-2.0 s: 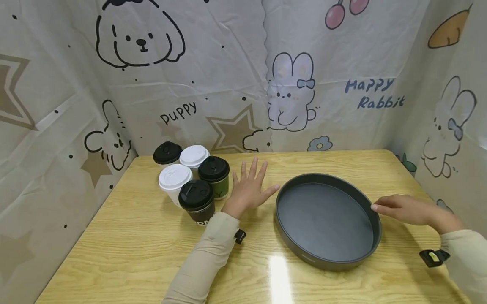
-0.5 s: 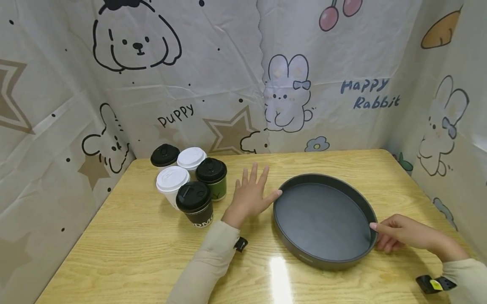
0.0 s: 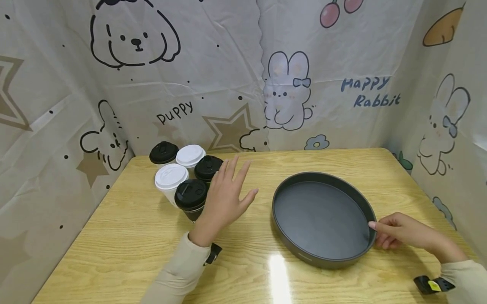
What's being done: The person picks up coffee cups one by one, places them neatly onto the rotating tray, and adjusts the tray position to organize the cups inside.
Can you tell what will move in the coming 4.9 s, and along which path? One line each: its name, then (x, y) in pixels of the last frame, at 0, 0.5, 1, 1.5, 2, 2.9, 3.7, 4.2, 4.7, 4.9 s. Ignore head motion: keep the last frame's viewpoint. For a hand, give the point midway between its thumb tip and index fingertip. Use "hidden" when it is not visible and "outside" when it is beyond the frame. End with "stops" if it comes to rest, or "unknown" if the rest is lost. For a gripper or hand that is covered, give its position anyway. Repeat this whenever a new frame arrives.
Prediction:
black coffee cup with black lid: (193, 202) (193, 202) (193, 202) (195, 202) (196, 201) (250, 188) (334, 209) (352, 228) (354, 234) (354, 234)
left hand: (248, 174) (212, 184) (203, 187) (201, 189) (201, 190) (254, 182) (340, 202) (358, 225) (360, 233) (360, 233)

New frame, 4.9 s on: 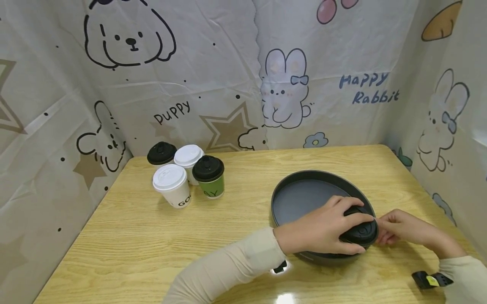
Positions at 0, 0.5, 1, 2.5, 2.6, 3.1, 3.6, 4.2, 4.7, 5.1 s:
black coffee cup with black lid: (354, 232) (354, 232) (351, 230) (362, 215) (362, 215) (361, 215) (361, 215) (362, 210) stops
left hand: (359, 232) (359, 232) (307, 211) (283, 243) (283, 242) (280, 212) (278, 207) unknown
right hand: (361, 226) (361, 226) (363, 232) (363, 219) (363, 218) (366, 235) (358, 246) (362, 237) stops

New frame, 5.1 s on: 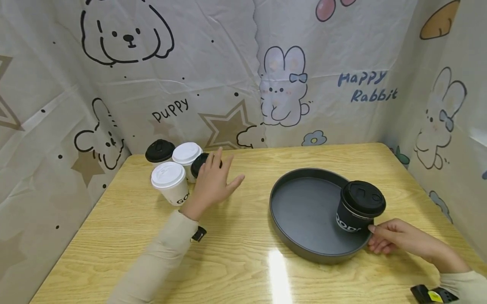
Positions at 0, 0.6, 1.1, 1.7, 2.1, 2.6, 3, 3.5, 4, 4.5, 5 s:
green coffee cup with black lid: (208, 173) (211, 175) (211, 175) (215, 175) (220, 172) (237, 173) (252, 177) (283, 190) (313, 209) (329, 221) (335, 226)
left hand: (235, 164) (215, 159) (215, 160) (219, 162) (223, 162) (239, 165) (254, 172) (286, 186) (317, 203) (334, 218) (341, 223)

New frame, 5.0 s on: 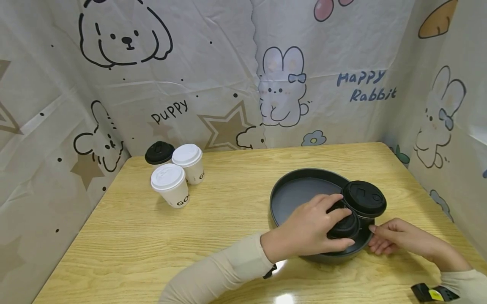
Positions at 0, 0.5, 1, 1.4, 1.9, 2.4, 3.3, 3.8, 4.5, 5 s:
black coffee cup with black lid: (361, 206) (361, 206) (361, 206) (361, 206) (361, 206) (361, 206) (360, 201) (351, 188) stops
green coffee cup with black lid: (336, 226) (344, 230) (345, 231) (345, 231) (341, 229) (341, 229) (347, 228) (358, 220) stops
left hand: (342, 223) (348, 229) (350, 229) (349, 227) (305, 208) unknown
right hand: (361, 234) (359, 234) (360, 234) (360, 234) (359, 241) (355, 248) (360, 242) (363, 223) (364, 234) (352, 251)

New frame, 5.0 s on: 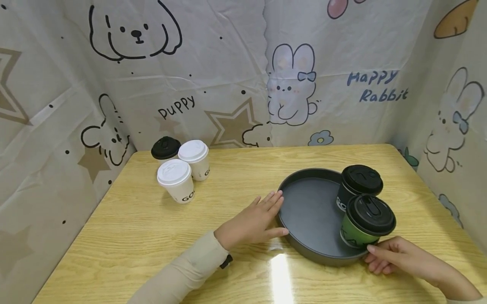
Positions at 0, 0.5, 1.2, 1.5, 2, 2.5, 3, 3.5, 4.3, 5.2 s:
black coffee cup with black lid: (358, 188) (350, 183) stops
green coffee cup with black lid: (366, 221) (369, 214) stops
white coffee cup with white lid: (177, 181) (177, 181) (177, 181) (177, 181) (177, 181) (178, 181) (177, 181) (177, 181) (212, 182) (307, 202)
left hand: (279, 212) (281, 226) unknown
right hand: (359, 253) (366, 242) stops

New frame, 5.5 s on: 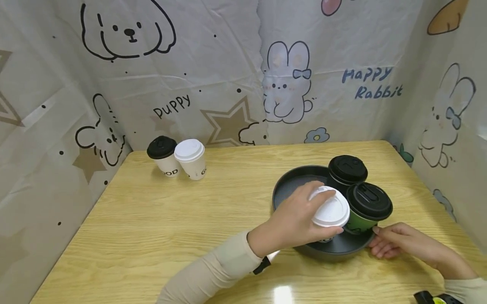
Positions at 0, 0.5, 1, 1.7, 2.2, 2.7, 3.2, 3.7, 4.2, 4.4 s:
black coffee cup with black lid: (345, 178) (345, 178) (345, 178) (345, 178) (345, 178) (345, 178) (345, 178) (342, 176) (326, 171) (321, 171)
green coffee cup with black lid: (365, 209) (365, 209) (365, 209) (365, 209) (365, 209) (365, 209) (365, 209) (366, 206) (359, 191) (356, 187)
white coffee cup with white lid: (326, 214) (337, 226) (341, 228) (341, 228) (339, 227) (337, 226) (337, 226) (340, 226) (358, 222) (361, 219)
left hand: (329, 209) (341, 223) (344, 225) (344, 225) (336, 215) (284, 195) (277, 201) (277, 205) (281, 230) (283, 237)
right hand: (365, 236) (363, 236) (363, 236) (364, 236) (363, 236) (356, 248) (351, 251) (354, 248) (367, 232) (367, 225)

